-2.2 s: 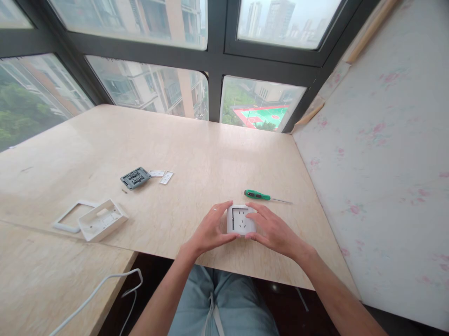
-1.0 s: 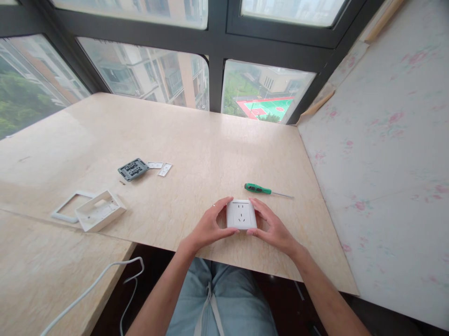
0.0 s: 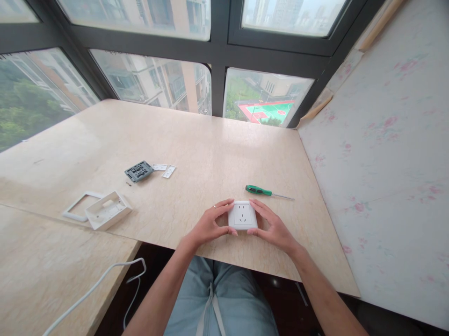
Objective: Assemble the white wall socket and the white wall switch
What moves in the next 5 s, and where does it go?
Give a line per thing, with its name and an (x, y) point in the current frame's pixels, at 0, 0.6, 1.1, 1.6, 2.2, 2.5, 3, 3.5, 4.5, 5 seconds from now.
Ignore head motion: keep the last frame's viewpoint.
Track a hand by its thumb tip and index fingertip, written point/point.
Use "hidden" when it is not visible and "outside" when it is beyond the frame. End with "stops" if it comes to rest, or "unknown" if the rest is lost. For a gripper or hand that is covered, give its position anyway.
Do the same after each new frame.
left hand: (237, 234)/(236, 206) (238, 231)/(236, 206) (238, 230)/(236, 204) (239, 232)/(236, 202) (240, 233)/(234, 201) (239, 230)/(232, 199) (242, 226)/(234, 201) (241, 236)/(235, 203) (238, 235)/(233, 203) (242, 239)/(234, 203)

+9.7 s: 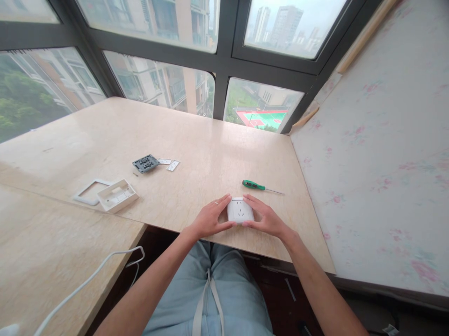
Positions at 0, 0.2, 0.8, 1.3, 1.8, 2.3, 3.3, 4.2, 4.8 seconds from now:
left hand: (235, 224)/(232, 197) (235, 225)/(233, 196) (235, 223)/(233, 196) (235, 224)/(234, 197) (235, 224)/(234, 198) (236, 224)/(234, 199) (229, 209)/(229, 196) (233, 198)/(232, 206) (230, 195)/(230, 205)

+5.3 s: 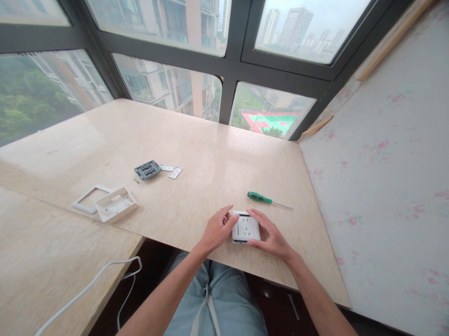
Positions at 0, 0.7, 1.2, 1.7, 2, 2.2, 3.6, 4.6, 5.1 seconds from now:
left hand: (236, 215)/(234, 207) (245, 250)/(236, 212) (245, 244)/(237, 212) (244, 244)/(237, 213) (245, 245)/(237, 213) (247, 245)/(237, 212) (246, 248)/(237, 215) (237, 227)/(236, 215) (239, 227)/(237, 216)
right hand: (248, 243)/(248, 212) (249, 248)/(249, 213) (250, 245)/(249, 213) (250, 247)/(248, 216) (251, 247)/(249, 216) (250, 247)/(248, 216) (247, 245)/(240, 217) (246, 243)/(233, 218) (244, 250)/(234, 219)

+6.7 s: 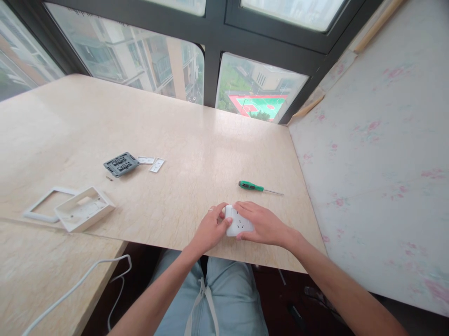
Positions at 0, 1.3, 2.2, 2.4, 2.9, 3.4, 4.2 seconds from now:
white wall socket: (239, 221) (239, 226) (238, 225) (237, 225) (251, 222) (295, 220) (304, 219)
left hand: (229, 219)/(230, 206) (229, 206)/(225, 210) (225, 200)/(227, 208) (224, 197)/(227, 206) (219, 202)/(220, 210) (224, 209)/(224, 212) (296, 236)/(287, 206)
right hand: (236, 238)/(229, 211) (237, 239)/(230, 213) (238, 240)/(231, 206) (238, 247)/(233, 202) (256, 235)/(252, 198) (295, 233)/(294, 198) (303, 241)/(314, 212)

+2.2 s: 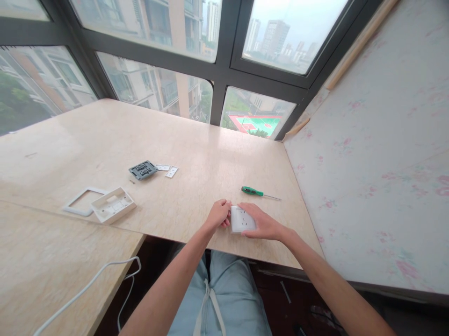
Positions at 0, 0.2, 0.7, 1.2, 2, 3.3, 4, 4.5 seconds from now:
white wall socket: (243, 219) (242, 220) (253, 218) (291, 219) (299, 217) (306, 217) (313, 217) (314, 217)
left hand: (230, 202)/(232, 209) (230, 199)/(232, 207) (226, 202)/(226, 210) (230, 208)/(229, 212) (294, 235)/(285, 209) (300, 228)/(302, 211) (304, 227)/(306, 211) (307, 227)/(304, 207)
right hand: (242, 236)/(236, 206) (243, 242)/(238, 203) (258, 234)/(254, 200) (293, 233)/(290, 202) (300, 239)/(308, 212) (306, 230)/(307, 206) (312, 227)/(316, 209) (306, 244)/(304, 232)

